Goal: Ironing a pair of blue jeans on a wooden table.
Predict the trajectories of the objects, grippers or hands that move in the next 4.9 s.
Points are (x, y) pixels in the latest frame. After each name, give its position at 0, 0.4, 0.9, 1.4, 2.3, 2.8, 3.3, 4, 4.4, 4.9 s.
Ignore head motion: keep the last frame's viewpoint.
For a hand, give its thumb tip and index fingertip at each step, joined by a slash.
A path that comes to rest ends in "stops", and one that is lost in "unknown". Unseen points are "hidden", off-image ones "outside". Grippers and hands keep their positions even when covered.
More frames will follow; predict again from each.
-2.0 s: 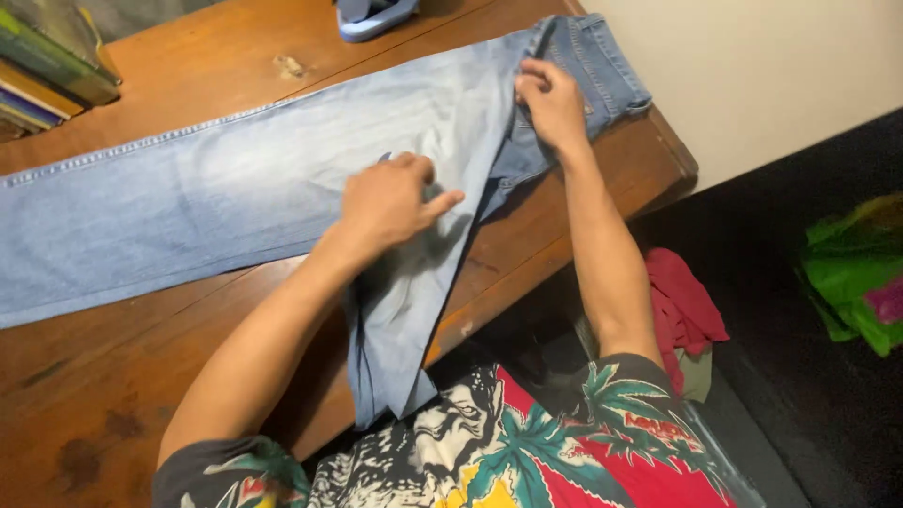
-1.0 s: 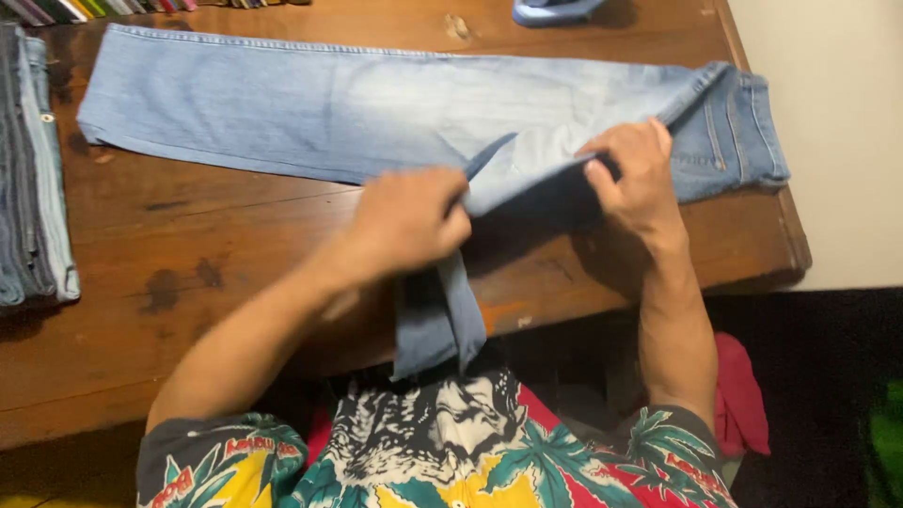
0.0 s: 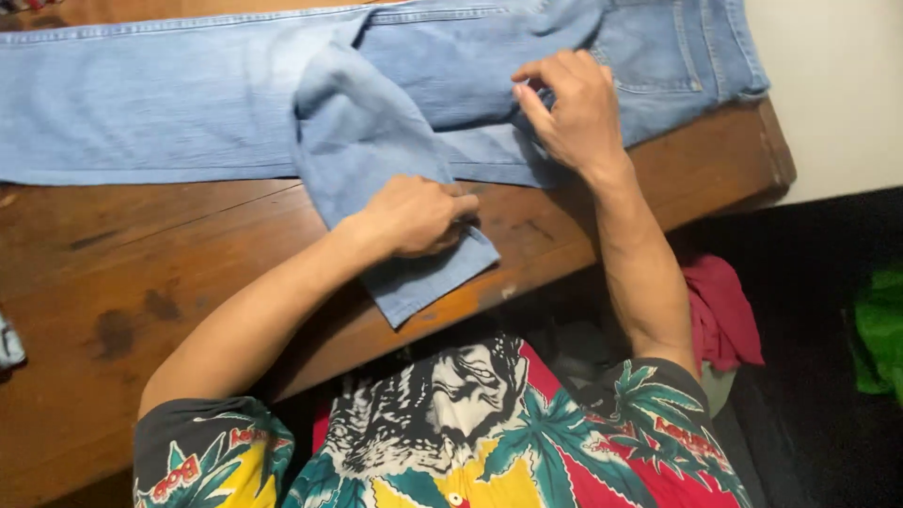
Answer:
light blue jeans: (402, 106) (394, 125) (446, 111) (434, 102) (428, 92) (426, 85) (406, 77) (394, 100) (404, 102) (391, 88)
left hand: (465, 230)/(469, 210) (246, 117)/(260, 100) (15, 29)/outside outside (155, 56)/(159, 77) (295, 93)/(297, 96) (245, 100)/(251, 98) outside/(5, 129) outside (112, 74)/(82, 27)
right hand: (516, 86)/(518, 81) (375, 100)/(353, 49) (240, 64)/(231, 28) (260, 35)/(274, 31) (305, 108)/(303, 101) (418, 125)/(406, 102) (406, 105)/(408, 92) (330, 156)/(336, 157) (327, 177)/(332, 172) (163, 114)/(152, 51)

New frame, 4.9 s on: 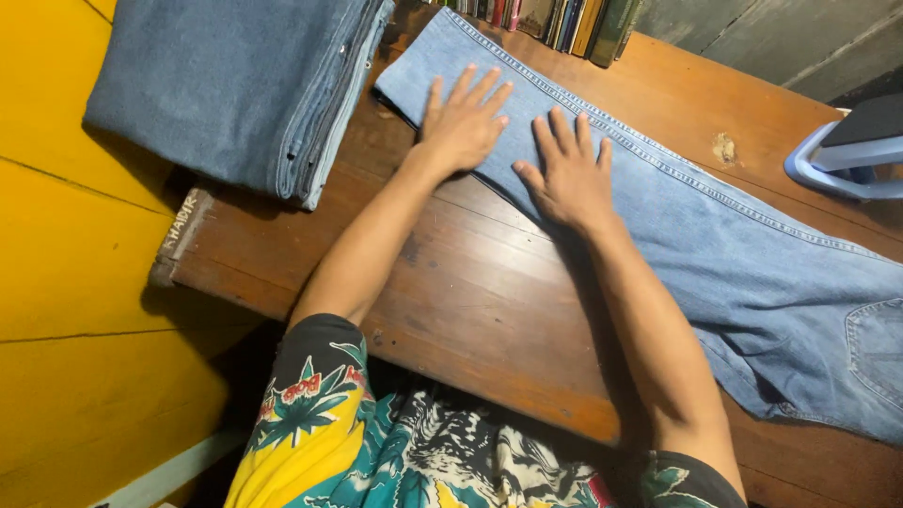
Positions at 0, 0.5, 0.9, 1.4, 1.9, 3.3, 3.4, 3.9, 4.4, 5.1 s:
light blue jeans: (656, 226) (656, 226) (638, 229) (650, 242) (630, 243) (686, 257) stops
left hand: (503, 117)/(506, 81) (513, 115)/(508, 84) (799, 392)/(804, 389) (802, 419)/(807, 417) (816, 409)/(846, 382) (850, 363)/(869, 316) (840, 357)/(857, 304) (896, 350)/outside outside (739, 268)/(764, 242)
right hand: (520, 162)/(541, 119) (614, 235)/(621, 203) (806, 423)/(841, 427) (832, 458)/(834, 450) outside (878, 365)/outside (882, 355)/outside outside outside outside

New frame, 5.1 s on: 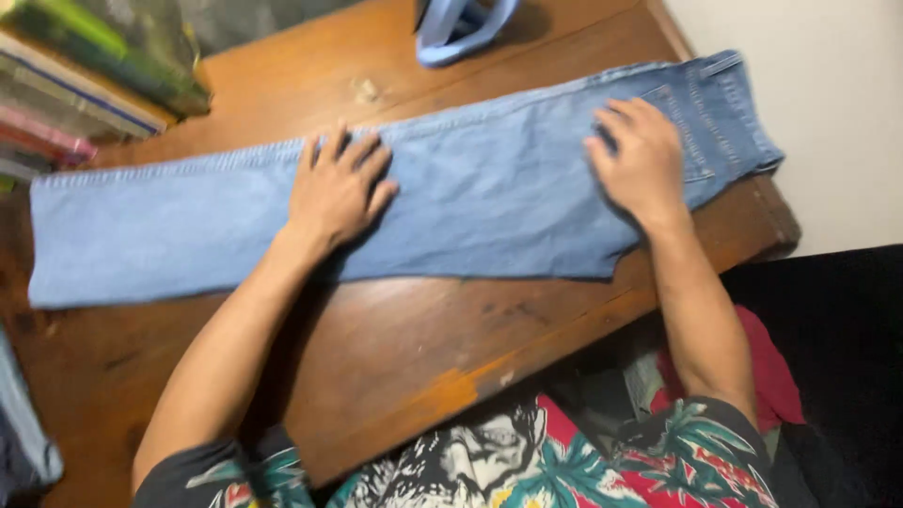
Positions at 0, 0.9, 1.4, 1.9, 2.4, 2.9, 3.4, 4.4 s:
light blue jeans: (409, 205) (409, 205) (409, 205) (409, 205) (409, 205) (409, 205) (362, 182) (370, 190)
left hand: (402, 190)/(401, 155) (553, 158)/(560, 121) (336, 183)/(329, 147) (187, 220)/(151, 185) (146, 195)/(127, 159) (95, 205)/(76, 183) (125, 258)/(127, 258) (83, 250)/(96, 262)
right hand: (588, 144)/(592, 120) (574, 125)/(572, 97) (540, 138)/(544, 104) (326, 219)/(323, 169) (197, 237)/(183, 189) (206, 233)/(202, 182) (223, 244)/(219, 238) (232, 242)/(236, 246)

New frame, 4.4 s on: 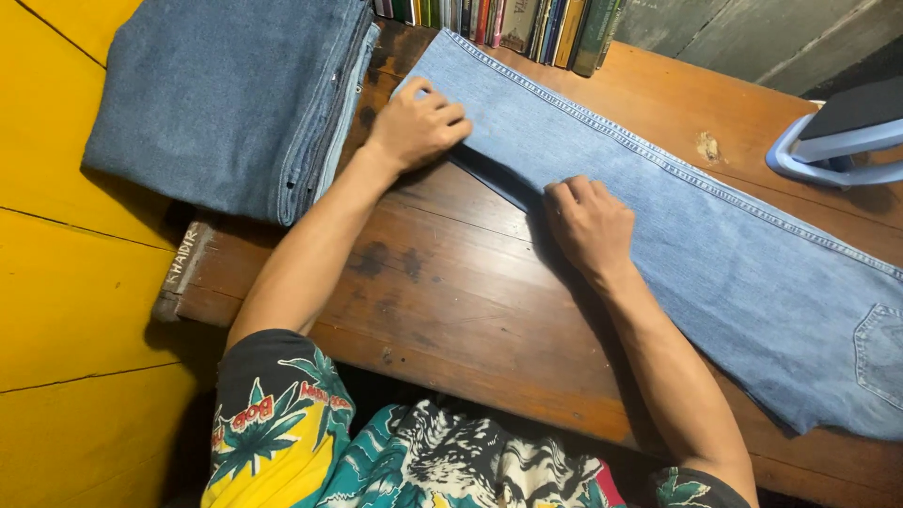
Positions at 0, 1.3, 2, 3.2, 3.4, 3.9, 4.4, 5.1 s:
light blue jeans: (656, 233) (664, 238) (664, 238) (664, 238) (638, 243) (621, 242) (790, 198) (701, 215)
left hand: (464, 113)/(460, 127) (400, 113)/(410, 94) (807, 357)/(828, 318) (825, 313)/(821, 295) (855, 270)/(846, 245) (833, 271)/(818, 246) outside (739, 315)/(749, 281)
right hand: (555, 191)/(555, 196) (446, 206)/(448, 155) (840, 384)/(882, 363) outside outside outside outside (875, 377)/(895, 352)

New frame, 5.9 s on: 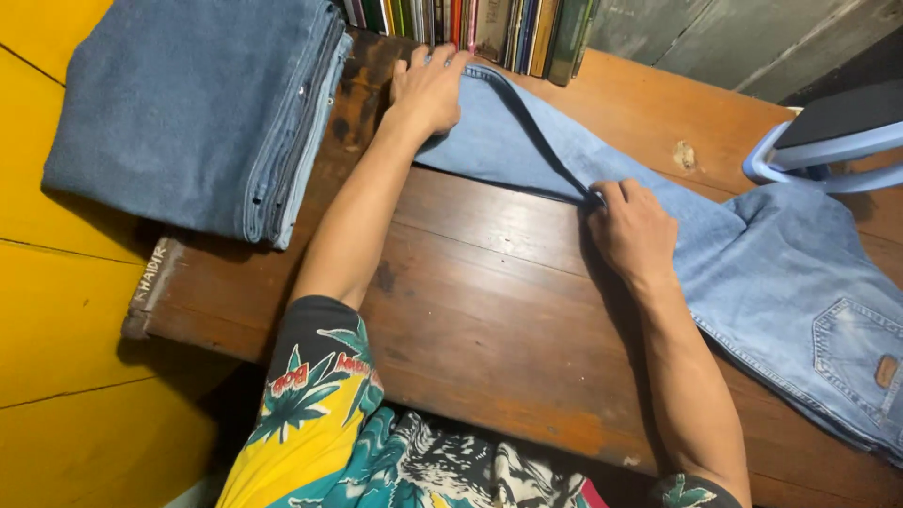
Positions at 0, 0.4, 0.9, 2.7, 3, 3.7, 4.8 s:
light blue jeans: (656, 226) (666, 224) (628, 234) (786, 357) (690, 286) (637, 275) (600, 296)
left hand: (444, 103)/(470, 51) (440, 81)/(447, 69) (391, 174)/(396, 147) (797, 341)/(784, 309) (802, 277)/(791, 233) (737, 334)/(757, 306) (454, 166)/(449, 141)
right hand: (604, 213)/(598, 189) (665, 217)/(660, 193) (559, 262)/(558, 243) outside unknown

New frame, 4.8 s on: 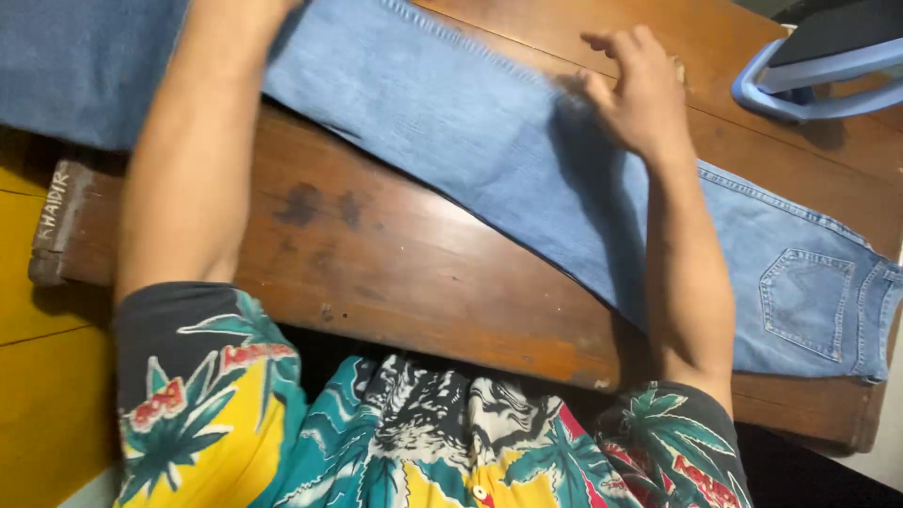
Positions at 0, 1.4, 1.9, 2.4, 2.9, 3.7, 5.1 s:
light blue jeans: (578, 190) (612, 141) (612, 141) (612, 141) (630, 140) (639, 177) (610, 197)
left hand: (410, 34)/(402, 0) (748, 238)/(760, 180) (732, 214)/(744, 161) (559, 92)/(546, 40) (692, 73)/(681, 73) (635, 354)/(641, 338) (506, 121)/(513, 92)
right hand: (584, 75)/(586, 41) (822, 226)/(872, 213) (772, 231)/(804, 204) (764, 227)/(802, 201) (855, 143)/(871, 136) (811, 404)/(823, 391) (581, 215)/(589, 190)

